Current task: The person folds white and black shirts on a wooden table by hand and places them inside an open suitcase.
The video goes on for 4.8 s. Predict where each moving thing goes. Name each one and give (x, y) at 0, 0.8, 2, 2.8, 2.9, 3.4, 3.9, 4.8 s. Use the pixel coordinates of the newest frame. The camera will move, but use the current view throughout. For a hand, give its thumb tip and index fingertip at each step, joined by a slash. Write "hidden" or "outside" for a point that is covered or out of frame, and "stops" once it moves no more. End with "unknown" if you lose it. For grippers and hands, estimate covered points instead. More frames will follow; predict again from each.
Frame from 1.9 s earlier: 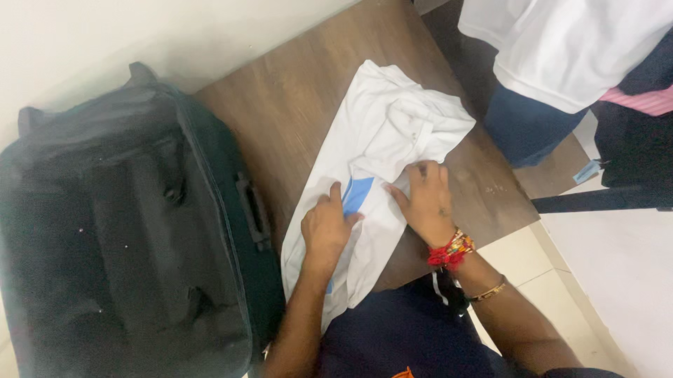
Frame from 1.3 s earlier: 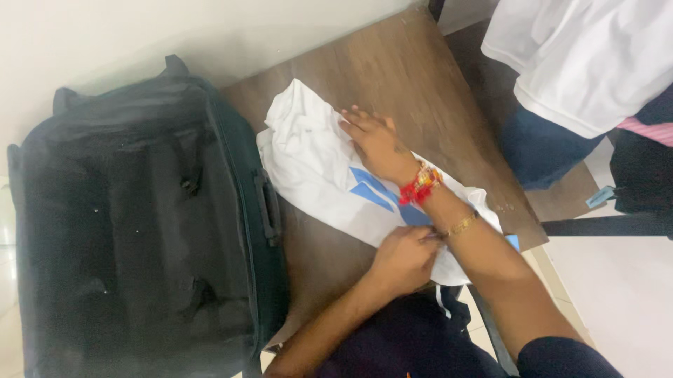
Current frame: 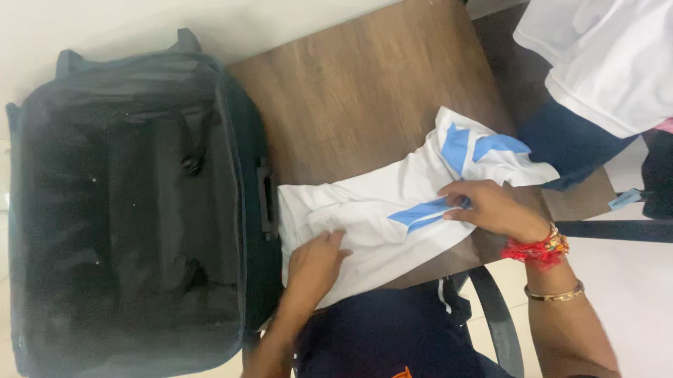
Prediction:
white T-shirt with blue stripes: (400, 210) (393, 189) (378, 210) (372, 207) (376, 207) (377, 211) (390, 201) (374, 192)
open dark green suitcase: (142, 210) (142, 210) (142, 210) (120, 249) (124, 257) (93, 245) (125, 220) (125, 220)
left hand: (351, 258)/(342, 245) (301, 134)/(286, 118) (297, 285)/(292, 277) (227, 306)/(214, 316) (228, 321)/(220, 336) (230, 246)/(228, 269) (239, 254)/(225, 254) (334, 231)/(307, 207)
right hand: (448, 217)/(444, 197) (424, 213)/(420, 185) (419, 186)/(424, 149) (416, 172)/(419, 145) (416, 173)/(420, 146) (415, 174)/(416, 150) (432, 161)/(432, 141) (418, 118)/(417, 109)

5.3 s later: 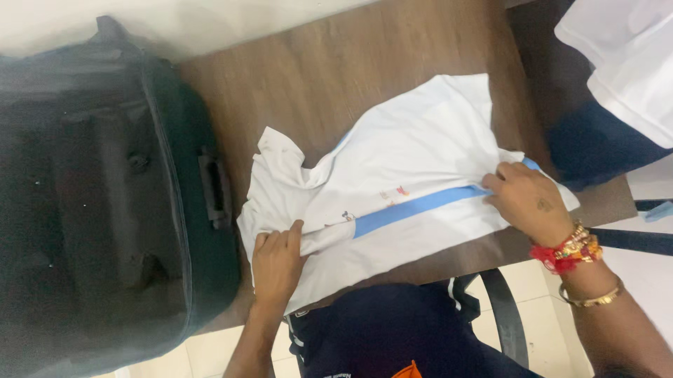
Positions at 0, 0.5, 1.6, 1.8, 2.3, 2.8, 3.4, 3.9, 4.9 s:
white T-shirt with blue stripes: (389, 194) (392, 203) outside (380, 56) (386, 118) (389, 126) (391, 141) (392, 125) (397, 119)
left hand: (306, 253)/(298, 222) (276, 255)/(283, 234) (112, 42)/(99, 61) (236, 163)/(237, 152) (304, 256)/(296, 232) (324, 182)/(311, 157) (350, 210)/(316, 178) (314, 87)/(305, 70) (320, 33)/(318, 25)
right hand: (483, 199)/(487, 186) (504, 199)/(506, 190) outside (606, 73)/(599, 59) (536, 177)/(526, 164) (462, 155)/(471, 129) (473, 153)/(498, 128) (391, 149)/(406, 118) (400, 146)/(413, 115)

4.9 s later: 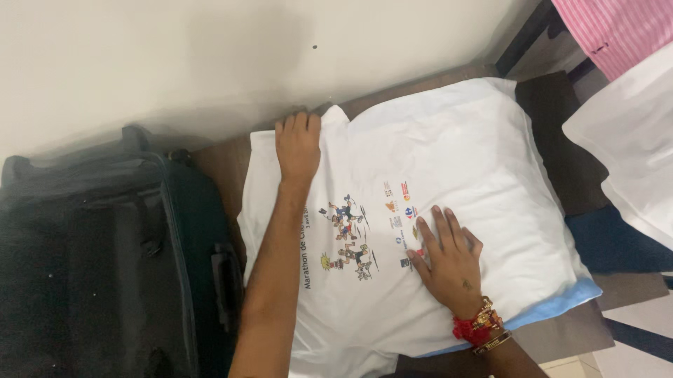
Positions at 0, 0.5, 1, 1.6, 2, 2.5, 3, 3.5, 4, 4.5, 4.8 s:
white T-shirt with blue stripes: (405, 220) (413, 230) (414, 229) (414, 230) (414, 223) (409, 229) (415, 246) (419, 263) (426, 282) (426, 282) (415, 281)
left hand: (320, 135)/(318, 128) (322, 190)/(322, 181) (328, 199)/(326, 197) (326, 201)/(317, 192) (306, 145)/(292, 118) (322, 206)/(295, 179) (321, 219)/(300, 200) outside outside outside outside
right hand: (411, 251)/(421, 219) (413, 253)/(423, 221) (413, 253)/(423, 222) (412, 252)/(422, 222) (414, 253)/(423, 223) (489, 262)/(507, 233) (580, 289)/(591, 272) (558, 344)/(561, 332) (577, 329)/(577, 329) (575, 343)/(586, 336) (583, 338)/(583, 332)

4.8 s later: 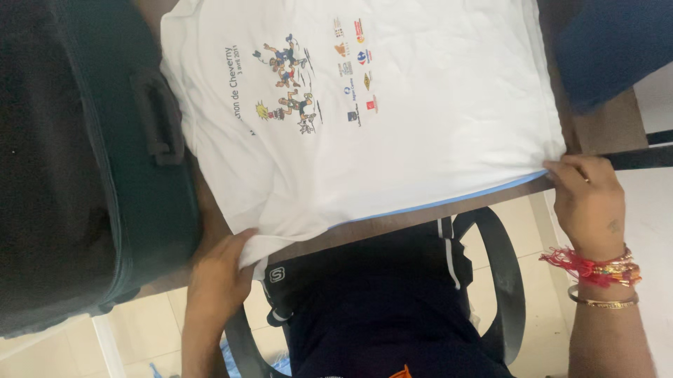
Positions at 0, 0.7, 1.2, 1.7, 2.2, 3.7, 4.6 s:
white T-shirt with blue stripes: (366, 105) (372, 109) (374, 75) (377, 77) (387, 128) (384, 97) (376, 132)
left hand: (253, 263)/(254, 228) (259, 253)/(255, 220) (211, 83)/(191, 49) (277, 153)/(242, 116) (299, 213)/(270, 171) outside (251, 192)/(259, 175)
right hand: (544, 176)/(545, 168) (585, 170)/(579, 159) (557, 64)/(566, 43) (473, 109)/(493, 72) (492, 157)/(518, 117) outside (531, 96)/(519, 89)

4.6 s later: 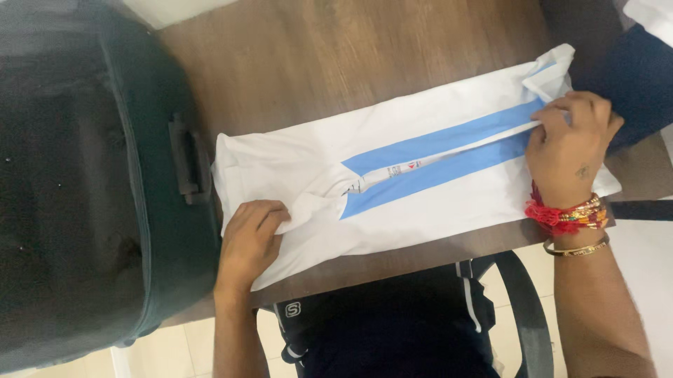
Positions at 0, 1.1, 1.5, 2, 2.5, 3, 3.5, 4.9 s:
white T-shirt with blue stripes: (400, 173) (407, 173) (405, 175) (397, 181) (398, 180) (402, 179) (364, 186) (394, 179)
left hand: (277, 231)/(285, 216) (315, 251)/(306, 225) (326, 188)/(299, 151) (317, 197)/(288, 160) (315, 198)/(287, 160) (320, 198)/(290, 166) (380, 185)/(368, 157) (352, 161)/(357, 156)
right hand: (551, 139)/(539, 132) (559, 164)/(556, 143) (420, 164)/(429, 122) (590, 122)/(592, 137) (538, 141)/(592, 144) (557, 120)/(584, 118) (452, 207)/(470, 188) (323, 356)/(318, 310)

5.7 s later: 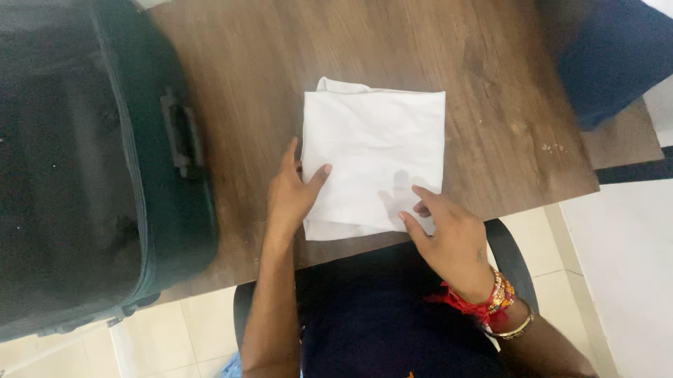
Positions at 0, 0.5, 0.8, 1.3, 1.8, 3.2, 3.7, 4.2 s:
white T-shirt with blue stripes: (373, 160) (367, 161) (370, 160) (369, 159) (370, 158) (332, 153) (345, 150) (355, 148)
left hand: (328, 169)/(294, 141) (302, 169)/(290, 143) (372, 187)/(352, 146) (367, 192)/(352, 148) (373, 195)/(350, 149) (310, 183)/(294, 170) (321, 191)/(272, 160) (361, 228)/(336, 194)
right hand: (402, 216)/(414, 189) (410, 203)/(421, 179) (380, 190)/(397, 152) (373, 186)/(388, 150) (389, 183)/(410, 147) (341, 122)/(350, 113) (392, 141)/(415, 122) (434, 147)/(433, 140)

